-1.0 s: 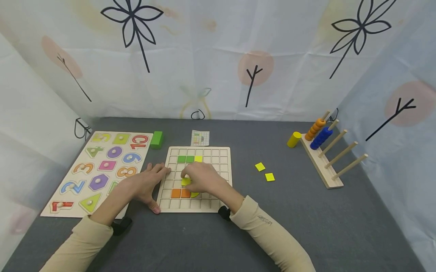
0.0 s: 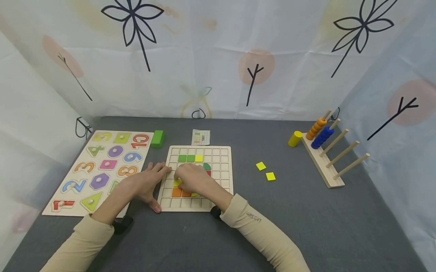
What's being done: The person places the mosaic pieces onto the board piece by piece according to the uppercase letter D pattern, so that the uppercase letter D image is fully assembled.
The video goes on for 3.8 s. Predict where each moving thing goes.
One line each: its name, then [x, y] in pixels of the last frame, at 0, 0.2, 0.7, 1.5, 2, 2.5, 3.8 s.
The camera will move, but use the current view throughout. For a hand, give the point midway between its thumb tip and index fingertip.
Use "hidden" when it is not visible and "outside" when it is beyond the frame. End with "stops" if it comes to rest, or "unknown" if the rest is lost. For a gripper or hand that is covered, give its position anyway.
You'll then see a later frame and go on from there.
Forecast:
right hand: [175, 185] [175, 185] [176, 184] [198, 172] [230, 164] [254, 167] [250, 170]

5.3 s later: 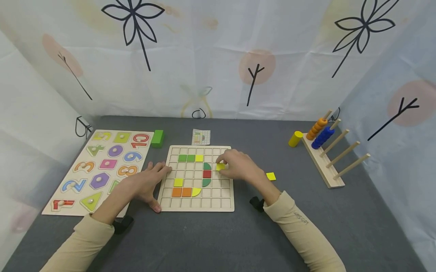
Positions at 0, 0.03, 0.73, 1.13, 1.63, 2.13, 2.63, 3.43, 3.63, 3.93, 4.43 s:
yellow square mosaic tile: [221, 167] [219, 167] [194, 170] [182, 174] stops
right hand: [217, 168] [215, 168] [191, 172] [179, 175] [176, 175] [179, 174] [179, 175] [194, 170] [201, 171] [215, 170] [245, 172]

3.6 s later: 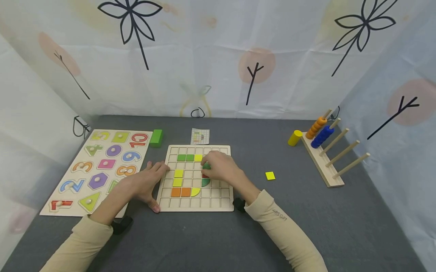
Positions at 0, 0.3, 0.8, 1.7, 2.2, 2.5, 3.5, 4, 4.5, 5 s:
yellow square mosaic tile: [270, 175] [270, 175] [270, 175] [270, 176] [270, 175] [270, 176] [251, 172] [227, 169] [200, 169] [185, 167]
right hand: [200, 171] [214, 169] [244, 172] [264, 178] [266, 178] [267, 178] [248, 174] [223, 171] [196, 171] [181, 168]

